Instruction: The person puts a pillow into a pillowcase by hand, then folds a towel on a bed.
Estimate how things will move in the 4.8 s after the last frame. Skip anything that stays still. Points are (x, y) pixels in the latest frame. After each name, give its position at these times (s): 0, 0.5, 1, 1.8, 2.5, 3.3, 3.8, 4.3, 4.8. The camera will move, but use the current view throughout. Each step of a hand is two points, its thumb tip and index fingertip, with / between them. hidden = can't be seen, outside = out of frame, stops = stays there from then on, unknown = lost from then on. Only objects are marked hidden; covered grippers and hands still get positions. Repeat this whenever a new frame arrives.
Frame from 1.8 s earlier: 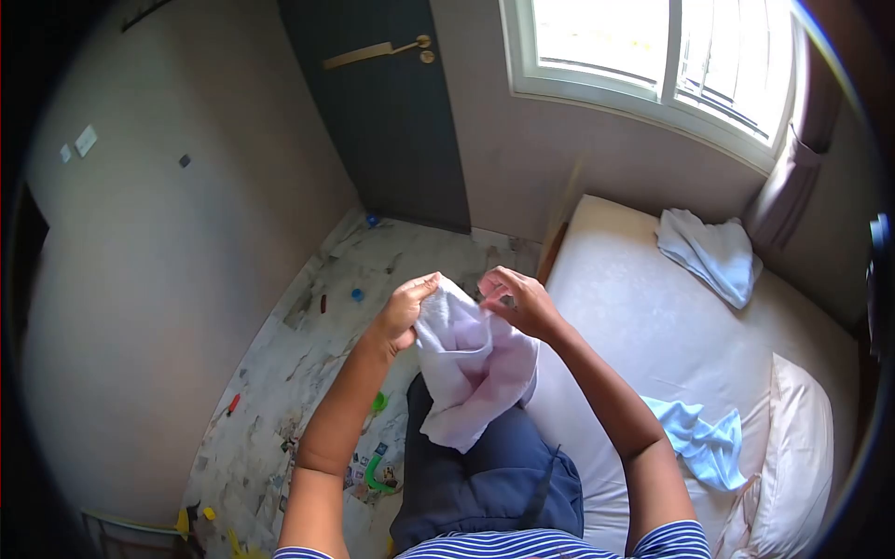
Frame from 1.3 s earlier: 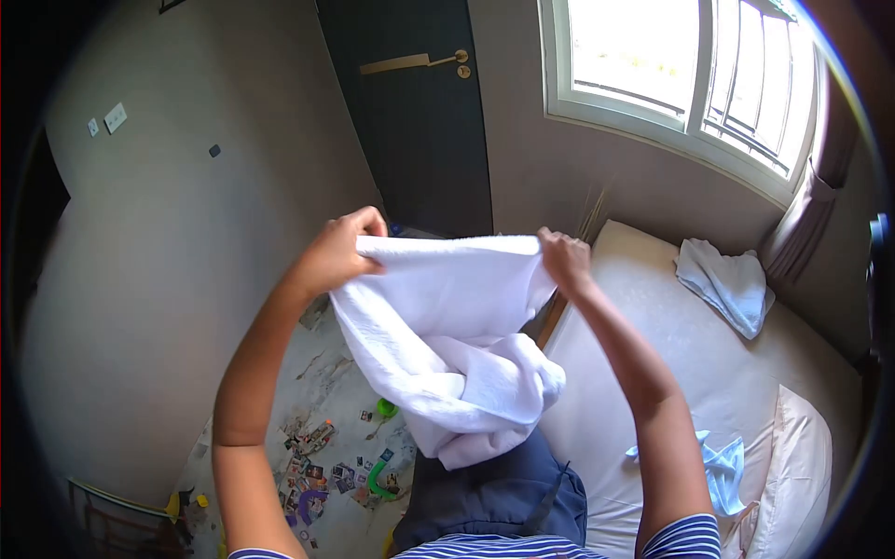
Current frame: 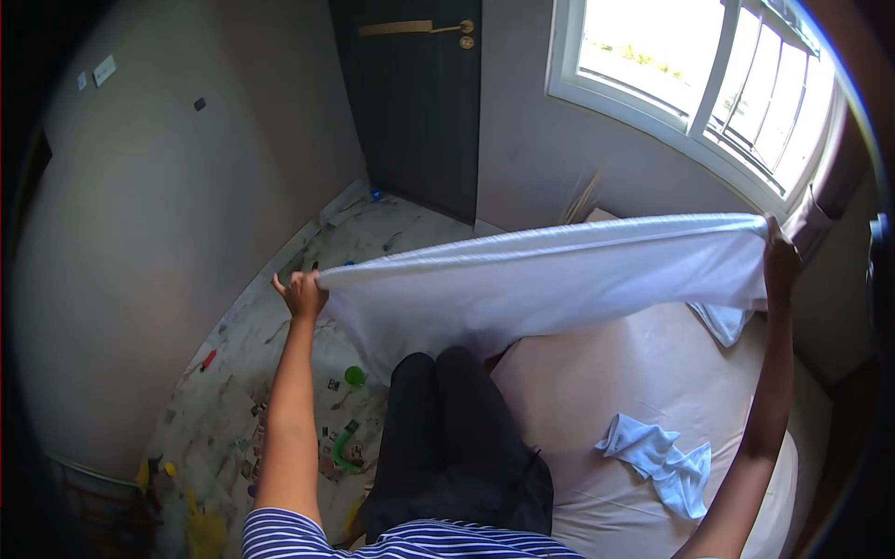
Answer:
large white bath towel: (531, 279) (512, 360) (505, 391) (471, 398) (478, 384) (450, 317) (434, 272) (327, 275) (289, 320)
left hand: (314, 280)/(314, 282) (235, 352)/(235, 345) (226, 336)/(233, 325) (474, 310)/(475, 305) (475, 289)/(479, 259) (338, 162)/(341, 157) (251, 154)/(253, 148) (248, 123)/(264, 116) (180, 183)/(193, 159)
right hand: (773, 231)/(773, 217) (787, 359)/(787, 355) (741, 329)/(744, 314) (501, 350)/(490, 333) (479, 304)/(493, 286) (550, 335)/(553, 320) (663, 288)/(657, 281) (386, 342)/(383, 291) (358, 367)/(370, 353)

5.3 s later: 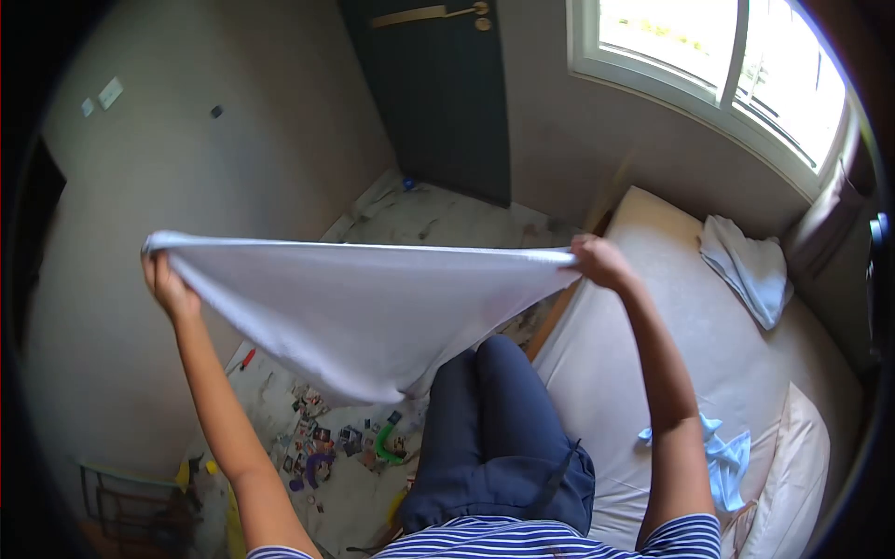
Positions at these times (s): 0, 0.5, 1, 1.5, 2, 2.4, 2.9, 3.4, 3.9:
large white bath towel: (371, 305) (568, 223) (697, 313) (673, 341) (679, 338) (691, 326) (703, 325) (695, 326) (671, 372)
small light blue cloth: (720, 458) (720, 458) (720, 458) (751, 463) (721, 530) stops
left hand: (157, 248)/(156, 238) (309, 131)/(310, 127) (670, 414)/(673, 404) (659, 481)/(663, 474) (681, 477)/(688, 469) (669, 406)/(680, 391) (622, 299)/(612, 291) (596, 320)/(594, 312) (532, 352)/(540, 350)
right hand: (560, 270)/(569, 261) (713, 191)/(718, 192) (796, 306)/(805, 287) (692, 461)/(700, 456) (712, 465)/(700, 470) (730, 410)/(723, 403) (755, 411)/(750, 399) (775, 436)/(770, 426) (739, 523)/(735, 520)

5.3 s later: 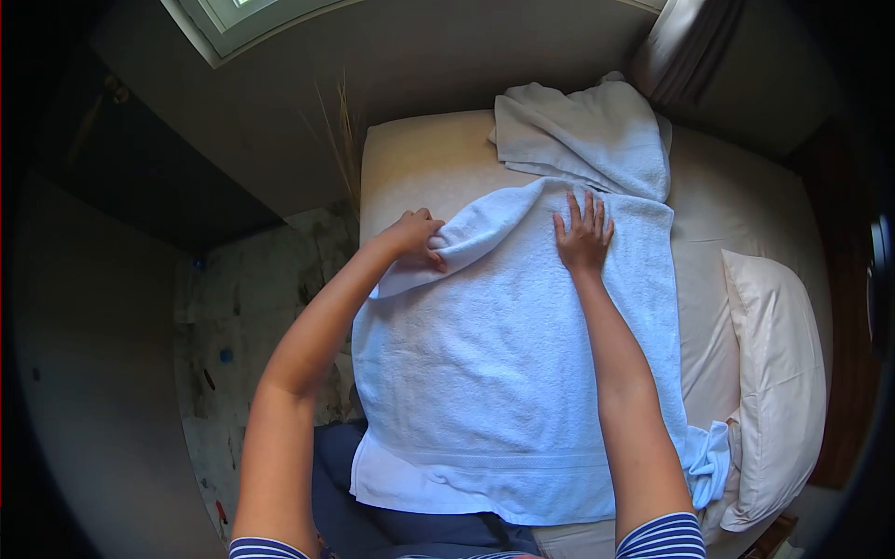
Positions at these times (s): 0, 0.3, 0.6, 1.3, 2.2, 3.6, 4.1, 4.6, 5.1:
large white bath towel: (510, 356) (512, 354) (512, 353) (509, 339) (525, 374) (527, 390) (535, 383) stops
left hand: (437, 269)/(440, 225) (381, 198)/(362, 207) (388, 232)/(373, 232) (372, 224)/(349, 193) (432, 285)/(413, 285) (372, 398)/(378, 395) (370, 386)/(369, 380) (357, 388)/(355, 388) (359, 383)/(359, 376)
right hand: (557, 216)/(573, 193) (559, 216)/(574, 194) (558, 216)/(574, 195) (659, 215)/(660, 210) (591, 253)/(601, 234) (520, 396)/(518, 395) (529, 419)/(537, 404) (550, 417)/(544, 413) (550, 420)/(549, 414)

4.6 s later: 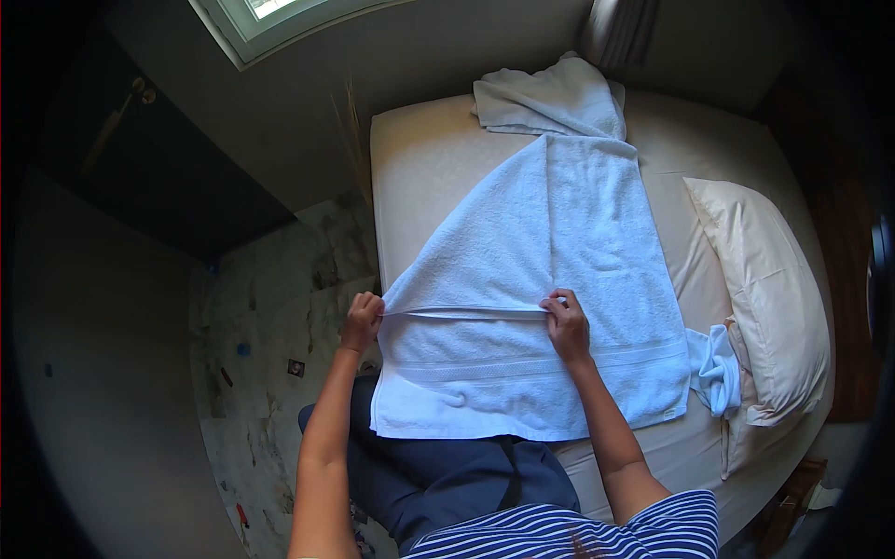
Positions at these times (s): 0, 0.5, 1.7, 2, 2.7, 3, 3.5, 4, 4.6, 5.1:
large white bath towel: (538, 296) (540, 296) (533, 307) (521, 307) (504, 311) (504, 322) (522, 313) (515, 297) (522, 300) (475, 270)
left hand: (379, 312)/(377, 310) (380, 309)/(379, 304) (473, 244)/(462, 227) (434, 285)/(410, 235) (376, 380)/(373, 380) (376, 410)/(367, 401) (380, 433)/(372, 435) (373, 434)/(370, 425) (380, 452)/(372, 440) (388, 449)/(383, 442)
right hand: (551, 312)/(545, 306) (552, 314)/(549, 308) (504, 245)/(510, 209) (470, 155)/(494, 113) (383, 412)/(376, 405) (376, 411)/(374, 405) (435, 333)/(428, 328) (470, 162)/(470, 156) (460, 102)/(460, 87) (368, 115)/(370, 118)

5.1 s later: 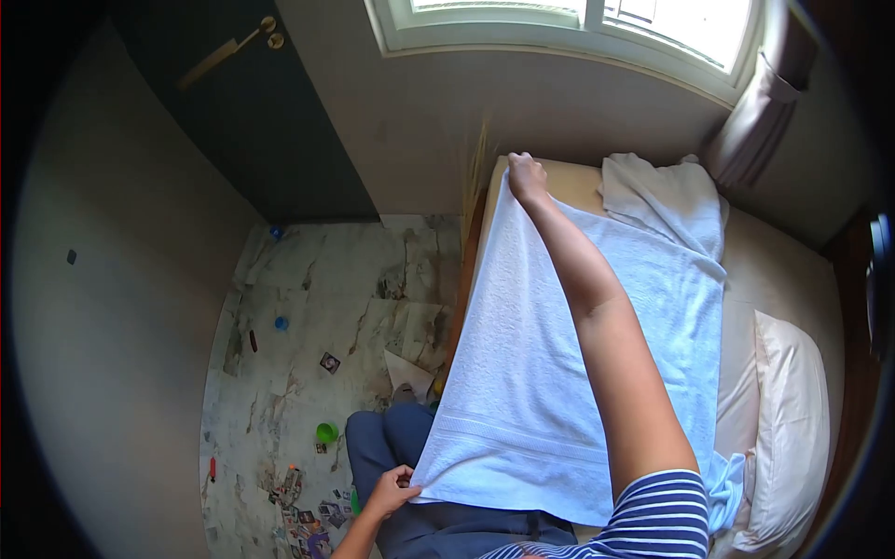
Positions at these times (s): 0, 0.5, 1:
left hand: (422, 488)/(418, 479) (421, 416)/(405, 401) (465, 352)/(448, 334)
right hand: (514, 162)/(513, 164) (493, 192)/(493, 190) (558, 228)/(559, 220)

